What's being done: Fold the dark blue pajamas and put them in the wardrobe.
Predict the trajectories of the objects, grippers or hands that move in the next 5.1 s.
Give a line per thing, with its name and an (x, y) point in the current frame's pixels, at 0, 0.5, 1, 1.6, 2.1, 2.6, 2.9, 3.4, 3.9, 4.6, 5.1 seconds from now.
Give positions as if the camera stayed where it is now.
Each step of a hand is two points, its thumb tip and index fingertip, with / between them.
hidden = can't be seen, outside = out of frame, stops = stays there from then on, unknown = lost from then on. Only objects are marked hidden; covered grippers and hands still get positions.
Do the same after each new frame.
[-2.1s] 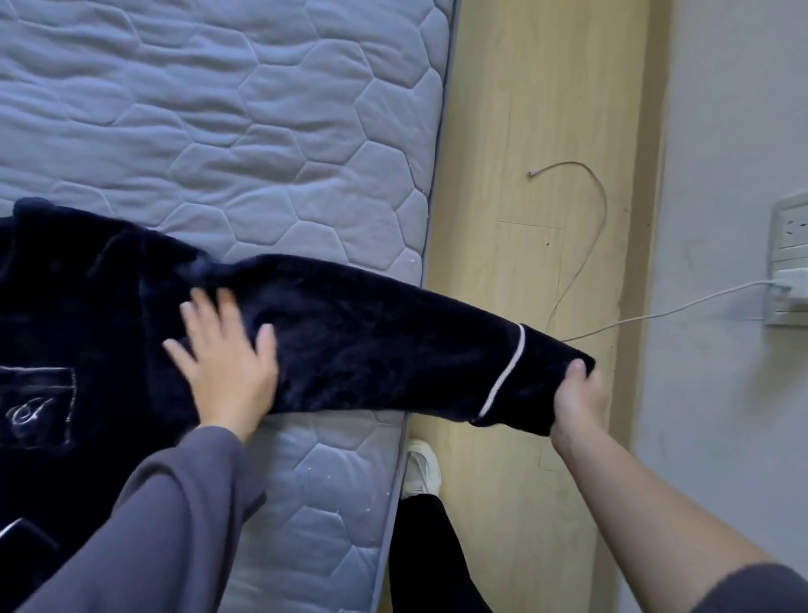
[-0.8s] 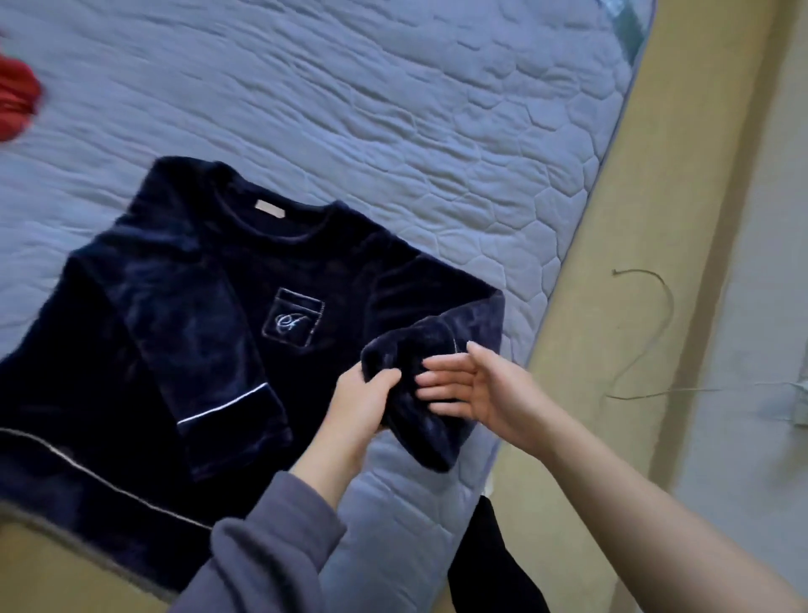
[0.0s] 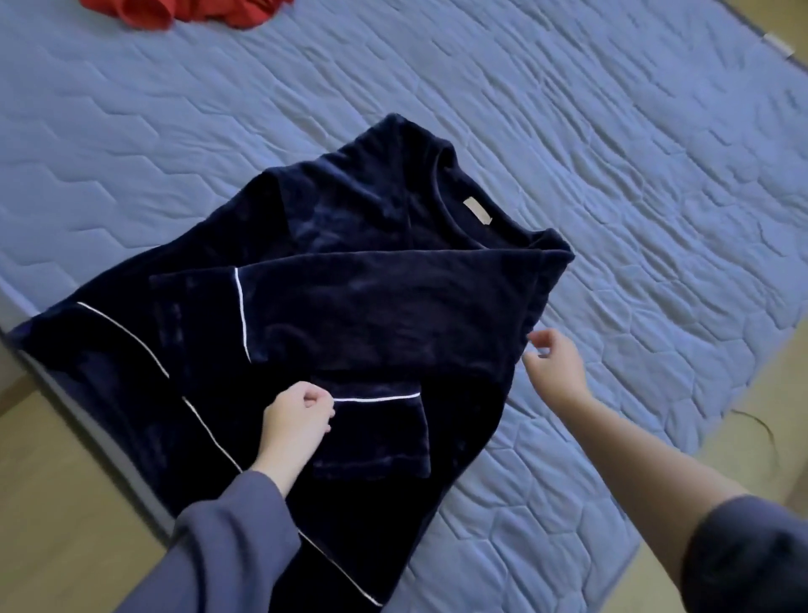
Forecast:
dark blue pajama top: (322, 354) (343, 334) (348, 331) (343, 347) (343, 347) (343, 347) (343, 347) (343, 347) (342, 379) (304, 336) (317, 348)
left hand: (322, 399)/(333, 403) (502, 371)/(501, 389) (510, 402)/(516, 417) (332, 354)/(315, 313) (299, 360)/(276, 317) (291, 357)/(277, 312) (220, 392)/(207, 358) (34, 467)/(56, 427) (55, 324)/(51, 321) (63, 294)/(52, 291) (178, 359)/(204, 314)
right hand: (530, 350)/(528, 337) (548, 275)/(549, 279) (574, 291)/(572, 271) (427, 372)/(433, 337) (417, 377)/(429, 341) (361, 389)/(377, 351) (344, 444)/(366, 410) outside/(282, 598) (121, 430)/(139, 372) (144, 297)/(148, 244) (303, 405)/(338, 375)

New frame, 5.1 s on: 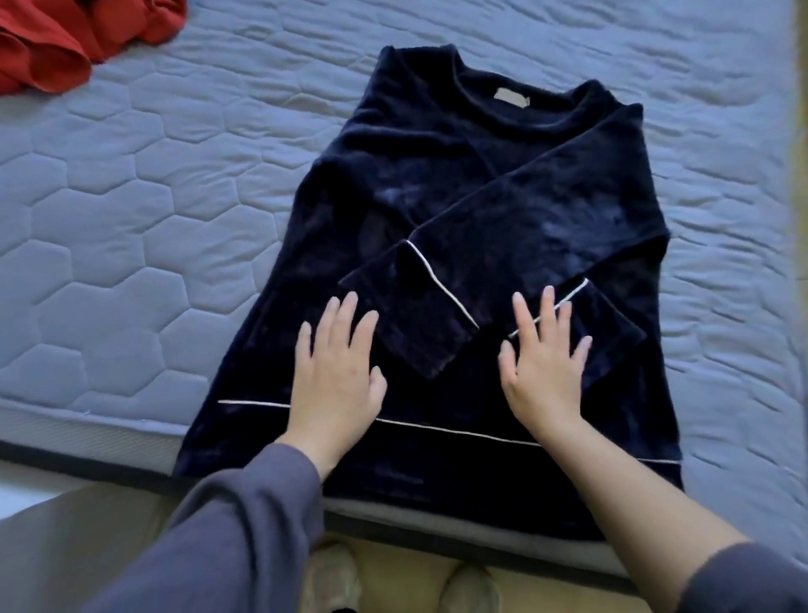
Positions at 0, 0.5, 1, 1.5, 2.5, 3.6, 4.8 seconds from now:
dark blue pajama top: (467, 297) (467, 297) (472, 291) (477, 301) (518, 419) (466, 270) (466, 270)
left hand: (373, 373)/(370, 316) (394, 437)/(359, 392) (300, 470)/(265, 428) (225, 455)/(214, 456) (31, 542)/(22, 556) (338, 270)/(304, 244) (419, 268)/(415, 233)
right hand: (505, 343)/(518, 297) (639, 512)/(669, 477) (667, 509)/(665, 497) (674, 541)/(673, 529) outside (580, 307)/(605, 287) (500, 276)/(503, 243)

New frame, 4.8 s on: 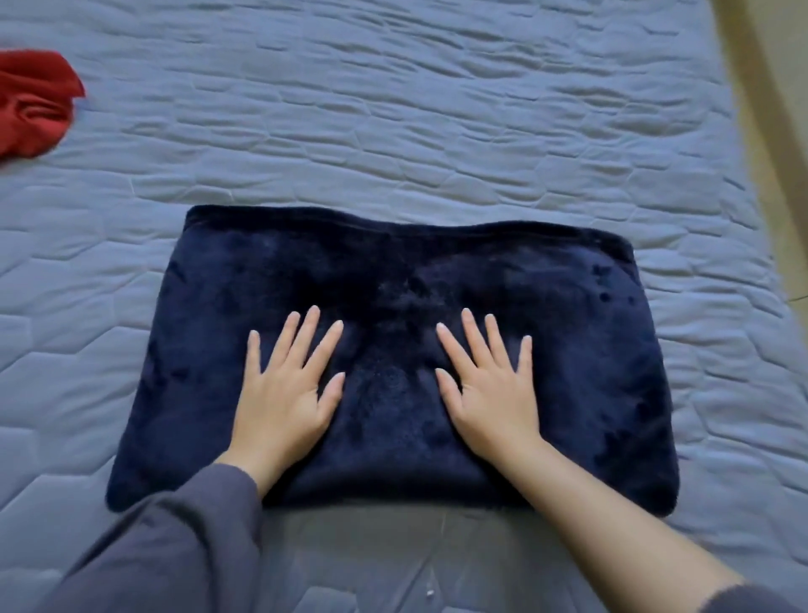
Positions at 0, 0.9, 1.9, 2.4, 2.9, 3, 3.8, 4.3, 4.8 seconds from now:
dark blue pajama top: (401, 360) (401, 360) (401, 360) (370, 392) (349, 297) (311, 149) (437, 487) (435, 452) (431, 446)
left hand: (338, 375)/(334, 328) (299, 514)/(273, 446) (400, 550)/(397, 549) (368, 459)/(411, 446) (128, 277)/(249, 309) outside/(119, 67) (322, 589)/(313, 549) (271, 436)/(280, 436) (304, 395)/(291, 316)
right hand: (438, 371)/(440, 326) (497, 486)/(500, 427) (542, 392)/(560, 346) (380, 298)/(405, 295) (449, 89)/(453, 147) outside (600, 612)/(553, 541) (559, 446)/(552, 422) (535, 390)/(557, 305)

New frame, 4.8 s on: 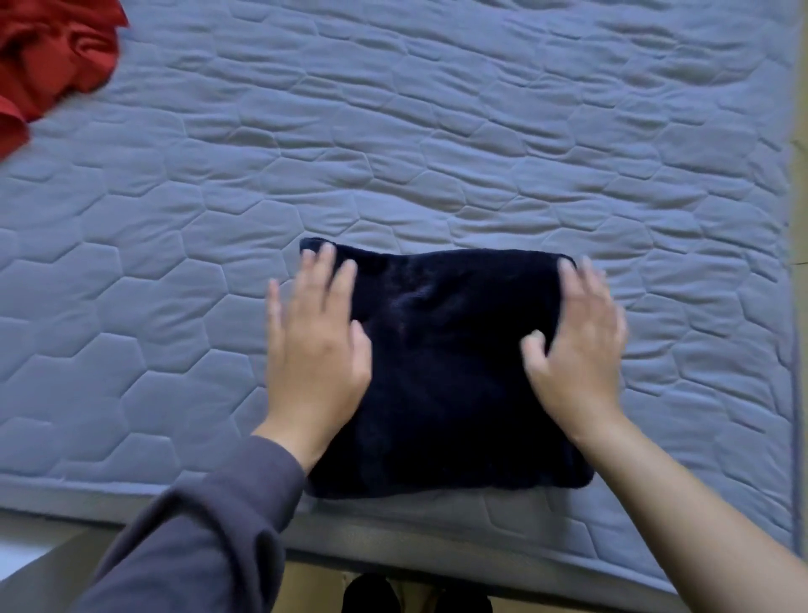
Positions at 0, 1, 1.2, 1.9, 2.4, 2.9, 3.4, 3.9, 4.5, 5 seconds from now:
dark blue pajama top: (448, 369) (438, 379) (441, 382) (304, 351) (363, 380) (370, 361) (380, 373) (382, 381) (366, 385) hidden
left hand: (353, 326)/(343, 263) (355, 446)/(340, 437) (341, 452)/(343, 430) (200, 525)/(180, 436) (385, 563)/(394, 455) (425, 513)/(420, 444) (363, 296)/(337, 249) (330, 307)/(322, 316) (268, 371)/(263, 354) unknown
right hand: (534, 333)/(563, 265) (431, 325)/(432, 270) (437, 333)/(432, 312) (395, 257)/(373, 218) (463, 414)/(465, 410) (485, 395)/(508, 398) (485, 410)/(483, 420) (443, 449)/(447, 432) (472, 412)/(474, 386) unknown

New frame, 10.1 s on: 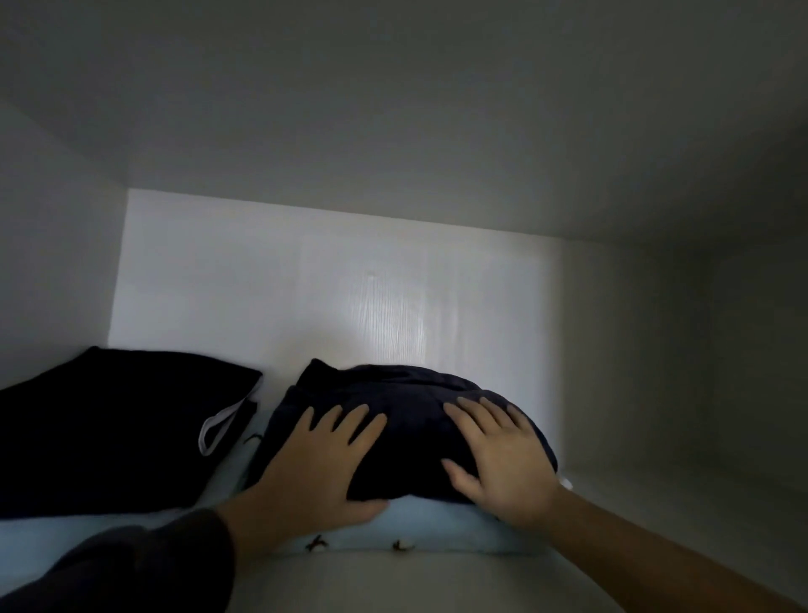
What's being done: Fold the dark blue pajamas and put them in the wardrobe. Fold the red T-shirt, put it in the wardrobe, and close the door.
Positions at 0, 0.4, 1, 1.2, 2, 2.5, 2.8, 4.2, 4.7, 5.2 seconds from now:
right hand: (442, 462)/(449, 414) (466, 487)/(463, 434) unknown

